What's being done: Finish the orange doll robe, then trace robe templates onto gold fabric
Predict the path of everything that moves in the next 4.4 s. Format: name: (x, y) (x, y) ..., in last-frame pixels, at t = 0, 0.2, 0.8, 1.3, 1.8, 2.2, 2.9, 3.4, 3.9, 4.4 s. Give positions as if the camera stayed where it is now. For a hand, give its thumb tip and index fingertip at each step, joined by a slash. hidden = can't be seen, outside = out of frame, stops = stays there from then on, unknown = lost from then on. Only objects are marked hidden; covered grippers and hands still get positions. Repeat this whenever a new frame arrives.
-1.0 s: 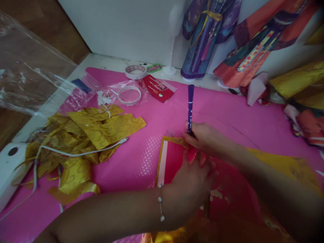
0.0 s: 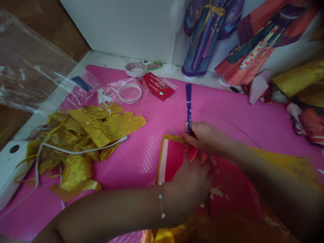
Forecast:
purple pen with white dots: (189, 113) (189, 114) (187, 116) (186, 118) (186, 117) (187, 117) (185, 118) (208, 107) (254, 126) (216, 122)
left hand: (211, 184)/(214, 170) (210, 181)/(214, 171) (211, 183)/(212, 172) (210, 180)/(213, 173) (210, 181)/(214, 172) (210, 182)/(214, 172) (209, 185)/(213, 173) (211, 187)/(215, 172) (209, 192)/(214, 169) (211, 191)/(213, 169)
right hand: (185, 134)/(187, 137) (184, 135)/(187, 137) (183, 136)/(185, 139) (185, 137)/(187, 140) (183, 137)/(185, 139) (185, 137)/(186, 140) (185, 138)/(187, 141) (193, 132)/(198, 136) (209, 134)/(211, 136) (194, 141)/(198, 143)

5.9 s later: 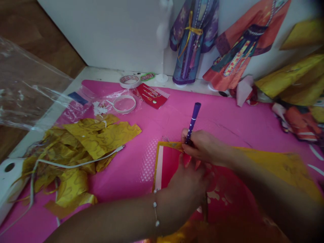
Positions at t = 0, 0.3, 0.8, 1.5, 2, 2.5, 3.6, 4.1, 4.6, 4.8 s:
purple pen with white dots: (192, 126) (192, 123) (191, 121) (216, 115) (215, 129) (213, 129) (215, 127) (218, 127) (220, 126) (221, 125)
left hand: (209, 197)/(207, 176) (211, 198)/(208, 175) (210, 199)/(209, 174) (206, 209)/(209, 174) (207, 215)/(209, 173) (206, 214)/(209, 173) (202, 208)/(208, 174) (201, 216)/(209, 173) stops
right hand: (184, 145)/(187, 147) (182, 143)/(187, 144) (184, 140)/(188, 141) (193, 135)/(196, 136) (192, 140)/(193, 142) (190, 141)/(192, 142) (195, 140)/(197, 141) (196, 140)/(198, 141) (199, 140)/(200, 141) (200, 140)/(202, 141)

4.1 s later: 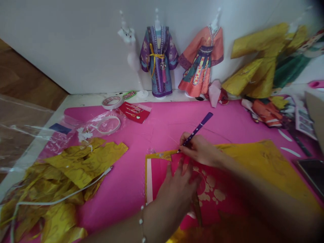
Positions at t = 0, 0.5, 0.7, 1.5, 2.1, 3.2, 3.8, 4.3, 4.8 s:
purple pen with white dots: (195, 132) (197, 130) (198, 130) (200, 129) (202, 128) (210, 131) stops
left hand: (197, 223)/(199, 176) (198, 222)/(199, 177) (198, 223)/(199, 176) (196, 222)/(198, 177) (197, 223)/(198, 176) (196, 220)/(198, 176) (189, 217)/(199, 176) (194, 218)/(198, 177) (193, 212)/(197, 179)
right hand: (180, 147)/(182, 148) (182, 147)/(183, 147) (183, 146)/(185, 148) (187, 146)/(188, 147) (189, 145)/(190, 146) stops

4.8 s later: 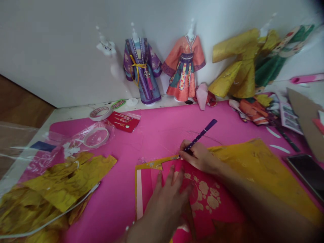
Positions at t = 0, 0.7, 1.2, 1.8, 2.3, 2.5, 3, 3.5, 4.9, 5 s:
left hand: (189, 224)/(191, 187) (189, 231)/(192, 183) (189, 228)/(191, 185) stops

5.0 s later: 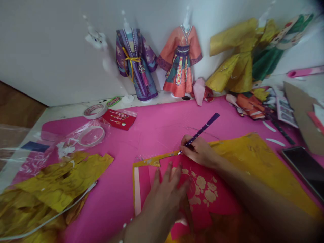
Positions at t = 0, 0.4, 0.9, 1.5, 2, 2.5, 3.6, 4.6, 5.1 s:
left hand: (188, 221)/(187, 180) (187, 219)/(187, 181) (187, 221)/(187, 181) (185, 219)/(188, 182) (183, 217)/(188, 180) (178, 220)/(189, 180) (185, 224)/(190, 178) (186, 226)/(189, 179) (185, 215)/(190, 181)
right hand: (182, 147)/(183, 150) (182, 147)/(184, 150) (181, 147)/(183, 149) (183, 147)/(185, 149) (184, 146)/(187, 148) (186, 145)/(188, 148) (189, 145)/(191, 148) (185, 145)/(187, 148) (182, 147)/(183, 150)

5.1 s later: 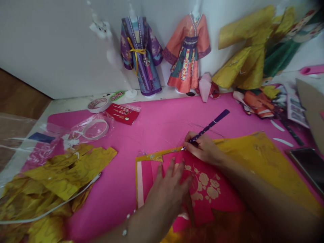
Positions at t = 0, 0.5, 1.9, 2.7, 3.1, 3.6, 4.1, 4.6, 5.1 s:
left hand: (186, 210)/(192, 177) (188, 214)/(192, 177) (189, 217)/(192, 178) (189, 216)/(191, 179) (189, 214)/(192, 177) (189, 218)/(192, 178) (189, 220)/(192, 177) (189, 218)/(193, 177) (188, 216)/(192, 178)

